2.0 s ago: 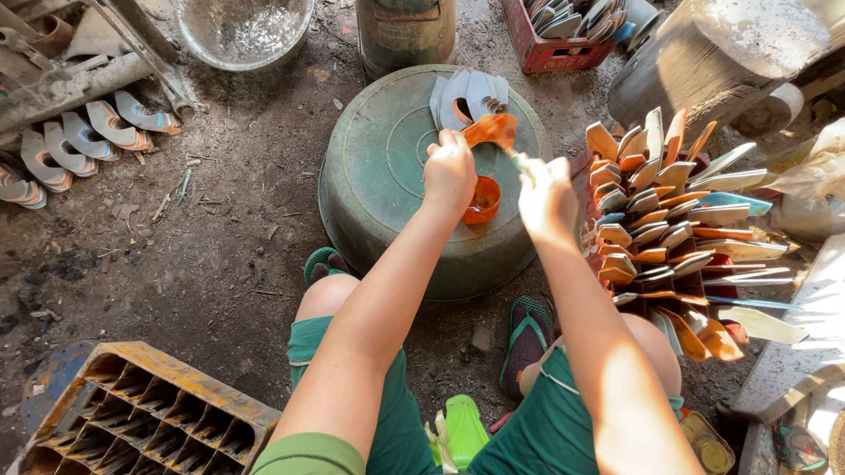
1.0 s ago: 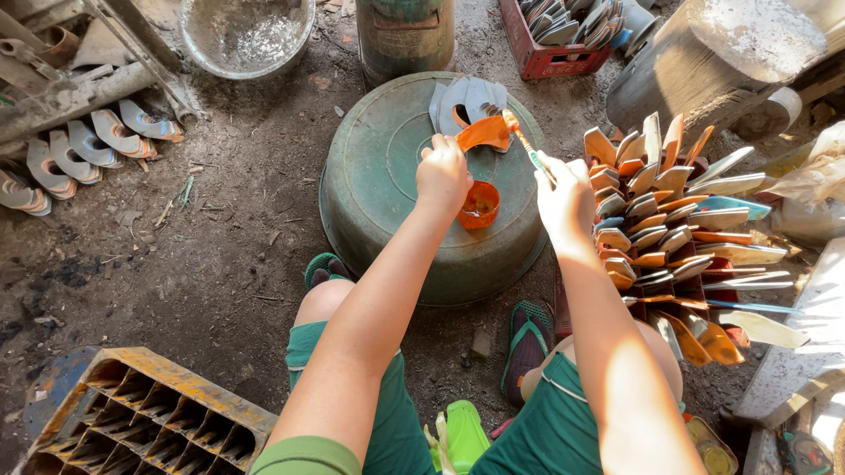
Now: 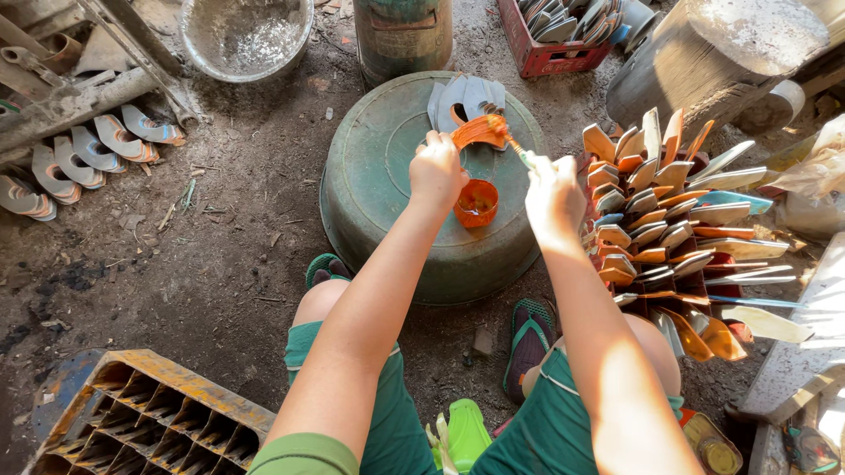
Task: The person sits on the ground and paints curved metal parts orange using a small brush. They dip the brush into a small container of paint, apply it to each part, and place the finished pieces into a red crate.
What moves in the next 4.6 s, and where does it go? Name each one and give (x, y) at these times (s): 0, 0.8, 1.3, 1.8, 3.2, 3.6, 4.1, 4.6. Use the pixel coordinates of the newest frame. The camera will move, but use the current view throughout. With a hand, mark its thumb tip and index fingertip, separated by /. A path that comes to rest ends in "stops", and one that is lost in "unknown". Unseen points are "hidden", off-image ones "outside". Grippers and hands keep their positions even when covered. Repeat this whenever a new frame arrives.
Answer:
curved orange-painted metal part: (475, 132) (476, 127) (473, 125) (480, 129) (461, 183) (462, 181) (471, 193) (474, 198)
small green-handled brush: (518, 149) (504, 151) (518, 146) (530, 141) (510, 186) (531, 160) stops
left hand: (464, 177)/(445, 149) (466, 173)/(444, 147) (461, 173)/(437, 146) (460, 174)/(443, 143) (440, 165)/(471, 187) (438, 162)/(478, 189) (451, 174)/(486, 204) (455, 180)/(486, 209)
right hand: (530, 174)/(529, 157) (520, 175)/(520, 165) (531, 175)/(533, 159) (538, 165)/(541, 151) (539, 193)/(522, 182) (556, 174)/(546, 157) (561, 166)/(548, 150) (552, 170)/(538, 153)

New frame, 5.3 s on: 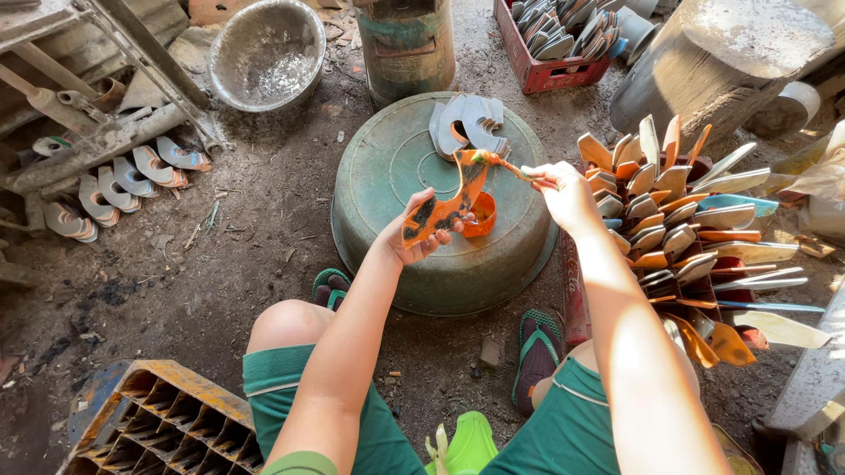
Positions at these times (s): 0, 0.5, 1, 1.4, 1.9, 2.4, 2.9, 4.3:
curved orange-painted metal part: (450, 203) (448, 200) (441, 191) (447, 200) (427, 180) (444, 146) (440, 140) (439, 148)
small green-handled brush: (515, 169) (505, 163) (493, 179) (516, 161) (490, 174) (469, 179) (482, 162) (466, 217)
left hand: (429, 186)/(467, 214) (428, 185)/(467, 213) (417, 175)/(454, 196) (425, 181)/(465, 211) (417, 169)/(442, 191) (440, 192)/(415, 152) (432, 185)/(407, 143) (416, 189)/(395, 111)
right hand: (539, 185)/(526, 170) (528, 182)/(516, 167) (530, 197)/(506, 178) (535, 176)/(524, 162) (520, 192)/(501, 173) (483, 200)/(482, 181) (492, 187)/(492, 171) (464, 220)/(486, 207)

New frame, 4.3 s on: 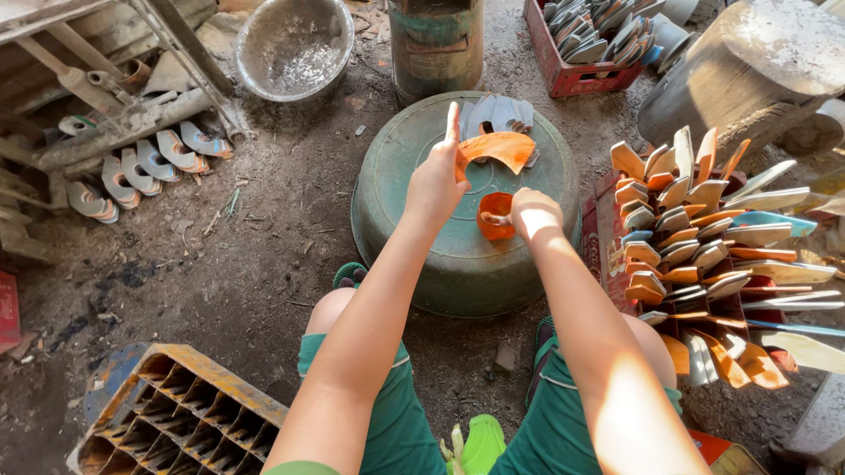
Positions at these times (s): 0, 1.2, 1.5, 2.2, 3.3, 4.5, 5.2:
curved orange-painted metal part: (491, 148) (811, 225) outside outside (764, 354) (810, 366) hidden
small green-handled brush: (503, 219) (520, 218) stops
left hand: (462, 188)/(449, 107) (779, 286)/(802, 227) outside (719, 321)/(710, 282) (720, 325)/(726, 288) (542, 113)/(540, 78) (441, 136)/(469, 149)
right hand: (501, 222)/(524, 210) (727, 292)/(739, 264) outside outside (746, 370)/(821, 350) outside (502, 183)/(514, 160)

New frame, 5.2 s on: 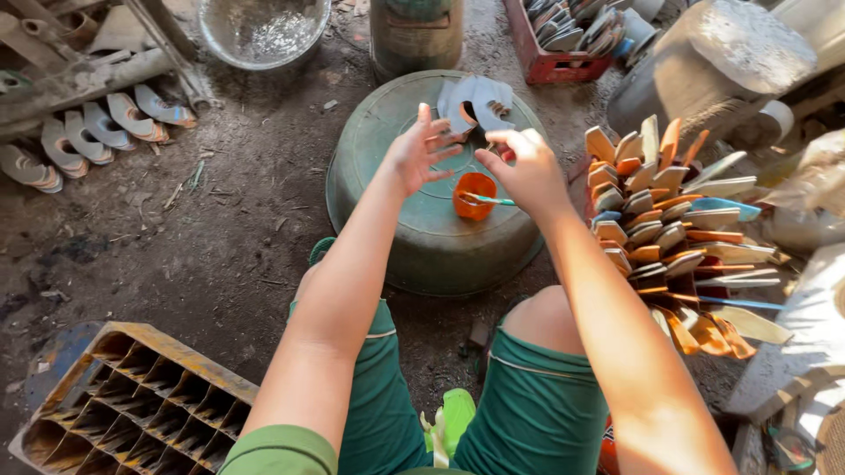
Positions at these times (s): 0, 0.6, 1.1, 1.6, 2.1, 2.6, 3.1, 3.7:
small green-handled brush: (490, 199) (490, 199) (489, 194) (497, 172) (500, 169) (493, 175) (507, 186) (498, 178)
small orange paint cup: (474, 197) (474, 197) (474, 197) (479, 192) (485, 189) (485, 185) (497, 183) (497, 183)
left hand: (422, 107)/(448, 123) (450, 102)/(467, 118) (451, 208)/(433, 155) (480, 221)/(455, 166) (485, 221)/(460, 165) (491, 220)/(453, 164) (495, 223)/(446, 164) (474, 213)/(437, 190)
right hand: (484, 153)/(495, 131) (485, 137)/(480, 134) (505, 202)/(505, 181) (515, 165)/(511, 160) (516, 175)/(513, 170) (509, 179)/(506, 173) (527, 185)/(524, 187) (494, 176)/(506, 178)

